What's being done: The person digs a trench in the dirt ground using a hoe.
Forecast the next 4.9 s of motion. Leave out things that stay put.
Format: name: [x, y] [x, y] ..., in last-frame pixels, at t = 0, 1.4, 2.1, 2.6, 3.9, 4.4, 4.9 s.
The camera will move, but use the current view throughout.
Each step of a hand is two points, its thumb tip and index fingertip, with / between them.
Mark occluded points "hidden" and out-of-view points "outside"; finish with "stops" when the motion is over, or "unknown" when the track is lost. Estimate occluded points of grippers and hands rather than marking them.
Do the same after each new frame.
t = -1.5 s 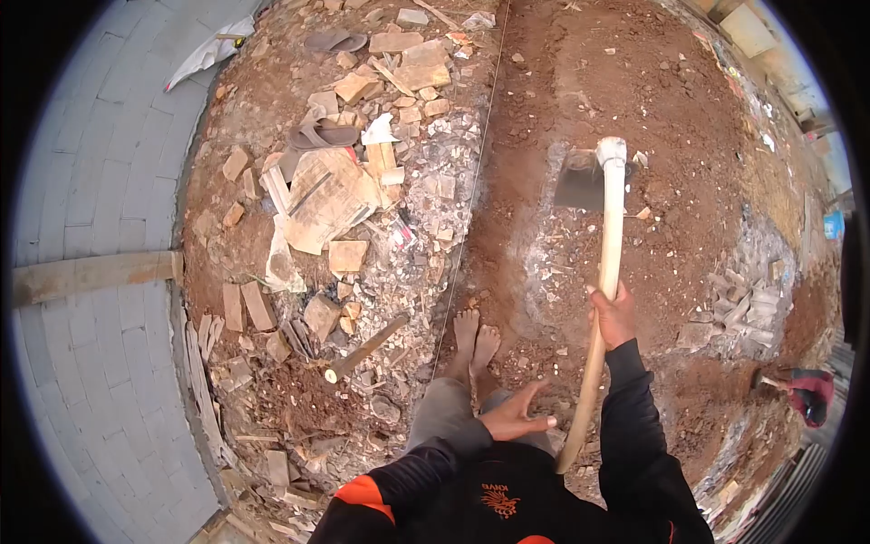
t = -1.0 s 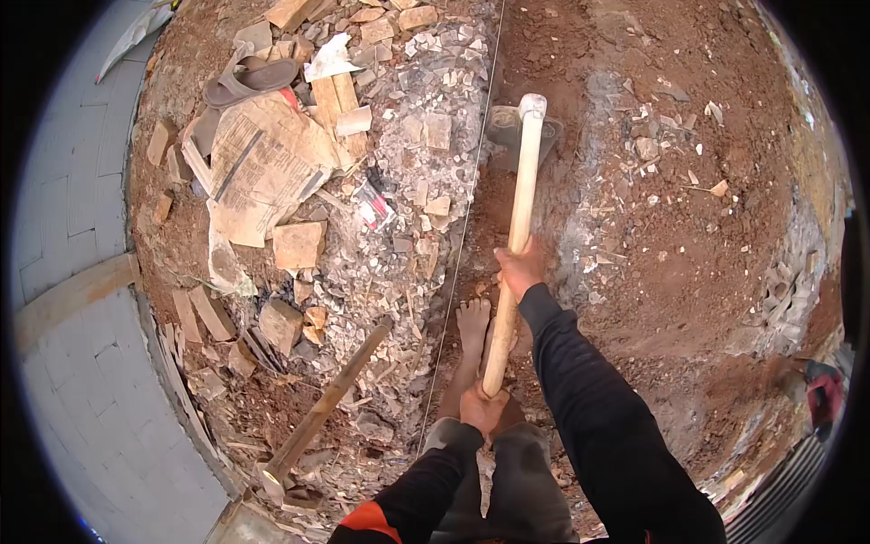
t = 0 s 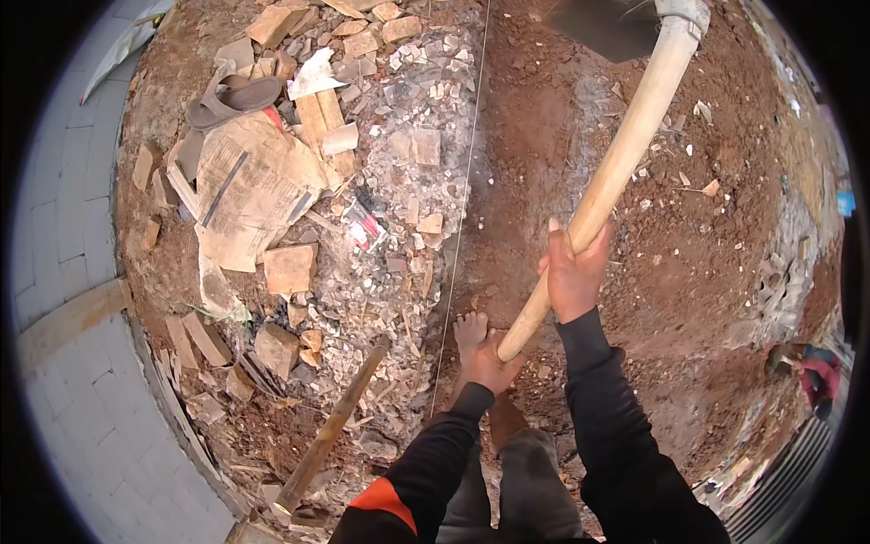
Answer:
hoe with wooden handle: [623, 152] [513, 245] [538, 243] [517, 302] [564, 80] [663, 13] [608, 84]
left hand: [522, 352]/[511, 342] [507, 413]/[495, 408] [507, 423]/[494, 413] [490, 465]/[476, 456] [530, 247]/[519, 239] [568, 177]/[552, 172] [557, 294]/[544, 284]
right hand: [547, 225]/[572, 222] [493, 295]/[512, 282] [507, 301]/[526, 285] [482, 351]/[501, 339] [531, 121]/[548, 122] [596, 33]/[622, 37] [562, 164]/[582, 150]

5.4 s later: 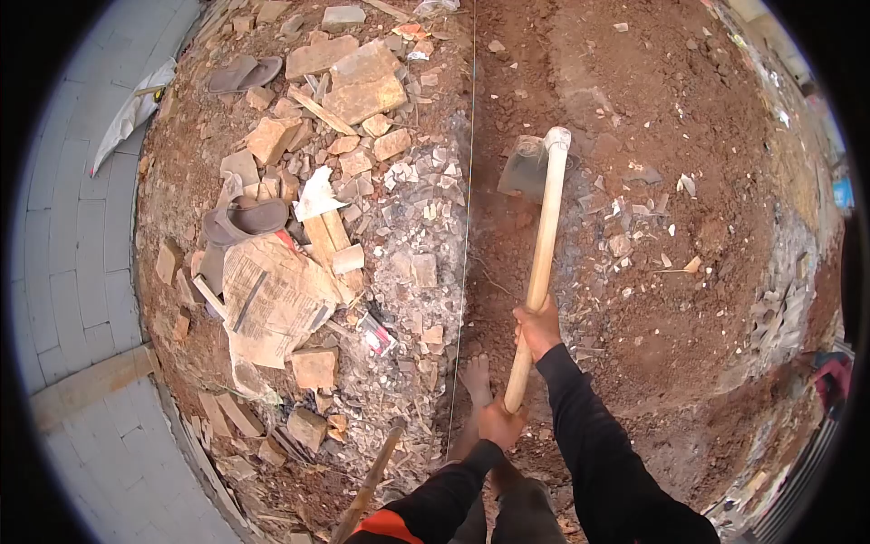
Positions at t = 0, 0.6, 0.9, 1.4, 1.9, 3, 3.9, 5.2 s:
hoe with wooden handle: [545, 248] [524, 252] [625, 136] [614, 184] [530, 255] [522, 299] [533, 242] [568, 13]
left hand: [524, 408]/[511, 399] [527, 423]/[517, 414] [533, 311]/[524, 299] [547, 397]/[534, 387] [520, 434]/[506, 425] [506, 446]/[493, 440] [531, 398]/[510, 392] [560, 144]/[545, 139]
right hand: [516, 310]/[529, 297] [504, 325]/[517, 313] [558, 201]/[582, 198] [557, 292]/[580, 280] [504, 324]/[515, 323] [501, 336]/[511, 338] [516, 292]/[520, 299] [552, 36]/[556, 50]

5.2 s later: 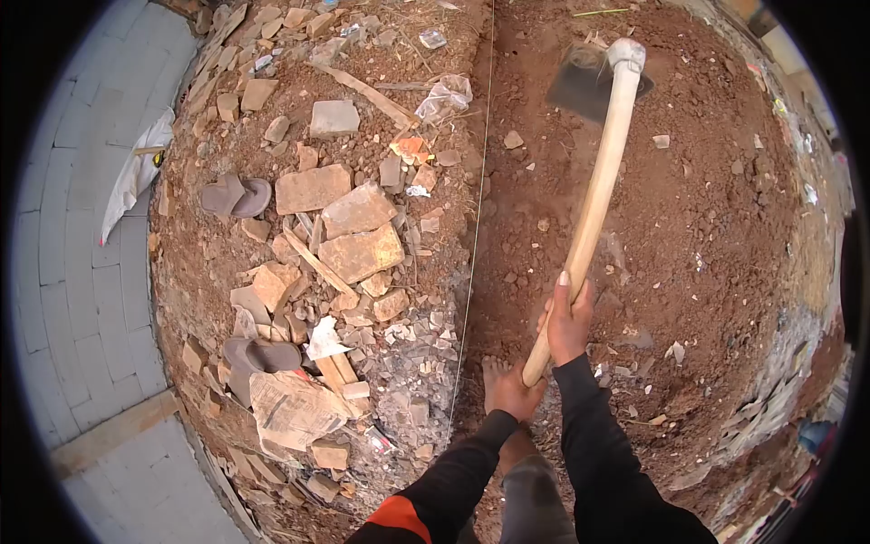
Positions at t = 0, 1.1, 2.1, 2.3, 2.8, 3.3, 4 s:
hoe with wooden handle: [598, 197] [533, 236] [578, 170] [520, 262] [552, 306] [517, 335] [649, 10]
left hand: [539, 376]/[527, 365] [531, 387]/[519, 379] [526, 329]/[512, 322] [510, 392]/[495, 387] [520, 473]/[505, 464] [505, 483]/[490, 467] [638, 262]/[611, 244]
right hand: [562, 274]/[562, 283] [519, 281]/[524, 291] [549, 219]/[548, 236] [507, 285]/[510, 295] [527, 379]/[526, 385] [488, 392]/[502, 392] [651, 70]/[642, 96]

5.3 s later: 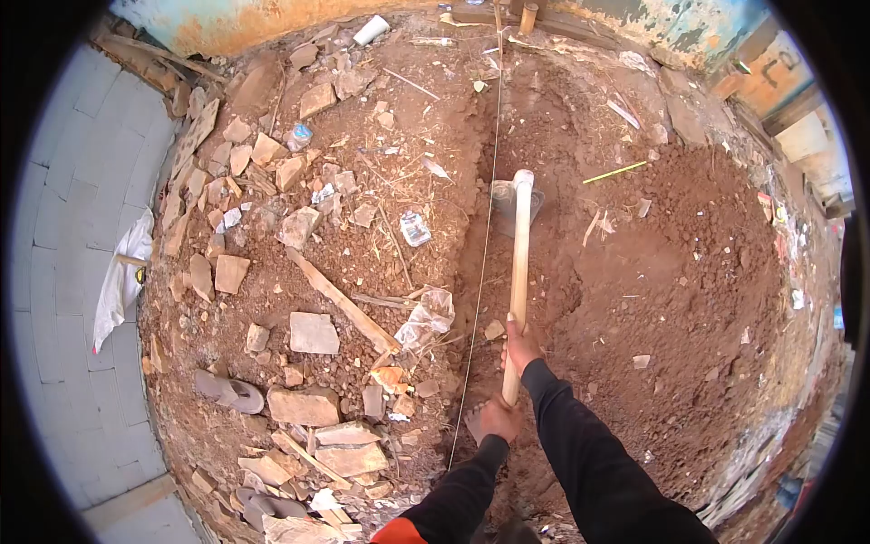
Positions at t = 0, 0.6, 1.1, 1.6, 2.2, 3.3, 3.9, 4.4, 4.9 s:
hoe with wooden handle: [519, 272] [561, 210] [542, 351] [516, 341] [508, 366] [575, 329] [536, 331] [509, 252] [505, 413]
left hand: [518, 399]/[504, 391] [531, 363]/[520, 352] [538, 496]/[523, 486] [515, 475]/[498, 469] [512, 490]/[497, 486] [527, 478]/[517, 467] [530, 465]/[516, 459] [519, 363]/[505, 362] [505, 515]/[489, 509]
right hand: [512, 313]/[513, 325] [538, 267]/[535, 281] [533, 407]/[529, 421] [504, 389]/[504, 403] [497, 416]/[503, 418] [533, 411]/[531, 417] [524, 388]/[523, 398] [504, 277]/[508, 290] [493, 442]/[495, 449]

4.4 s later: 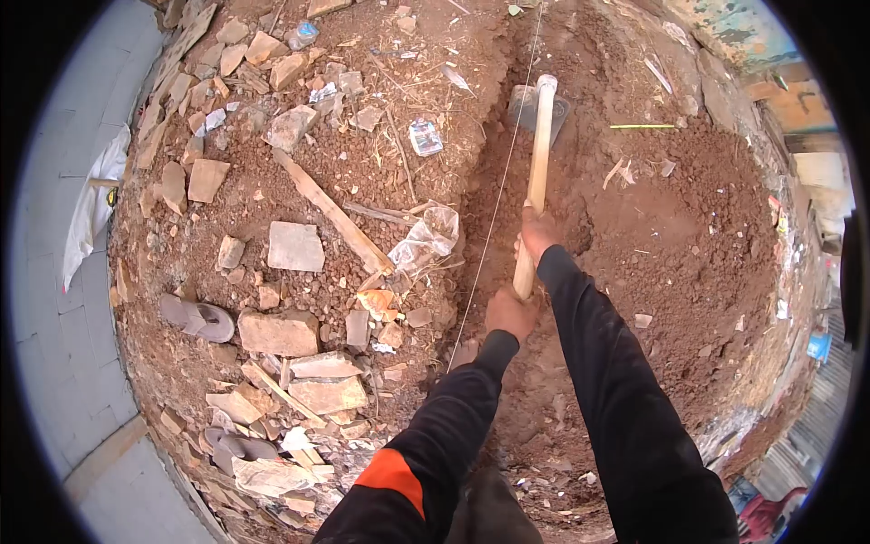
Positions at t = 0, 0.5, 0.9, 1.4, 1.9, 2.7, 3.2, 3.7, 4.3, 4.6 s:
hoe with wooden handle: [537, 174] [511, 354] [503, 462] [479, 412] [536, 400] [580, 290] [506, 402] [470, 473] outside [667, 540]
left hand: [534, 299]/[516, 296] [498, 469]/[480, 461] outside [472, 506]/[460, 494] [471, 491]/[459, 482] [541, 395]/[532, 386] [486, 486]/[473, 477] [484, 541]/[475, 536] outside outside
right hand: [528, 200]/[528, 217] [493, 386]/[493, 393] [487, 505]/[486, 508] [457, 454]/[470, 448] [478, 451]/[493, 446] [561, 326]/[554, 328] [492, 423]/[492, 425] [465, 477]/[464, 480] outside outside

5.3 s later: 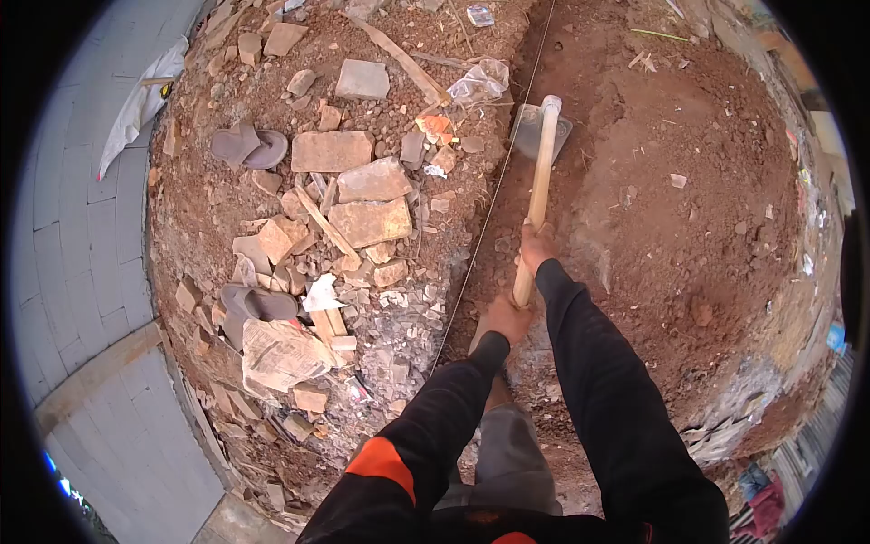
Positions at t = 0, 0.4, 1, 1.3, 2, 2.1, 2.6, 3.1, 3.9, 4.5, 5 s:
hoe with wooden handle: [540, 186] [517, 286] [500, 377] [465, 449] [460, 433] [508, 383] [553, 251] [497, 347] [476, 443] [374, 487] [506, 314]
left hand: [529, 307]/[516, 298] [518, 400]/[509, 391] [517, 440]/[513, 438] outside [384, 543]/[376, 531] [436, 505]/[427, 492] [546, 368]/[539, 356] [490, 446]/[483, 436] [459, 532]/[461, 521] outside [473, 408]/[468, 400]
right hand: [526, 221]/[535, 232] [505, 319]/[509, 325] [506, 346]/[503, 349] [499, 379]/[495, 377] [430, 447]/[441, 440] [485, 388]/[496, 384] [543, 255]/[553, 256] [490, 346]/[499, 347] [486, 388]/[487, 387] [350, 496]/[356, 488] [487, 332]/[494, 332]

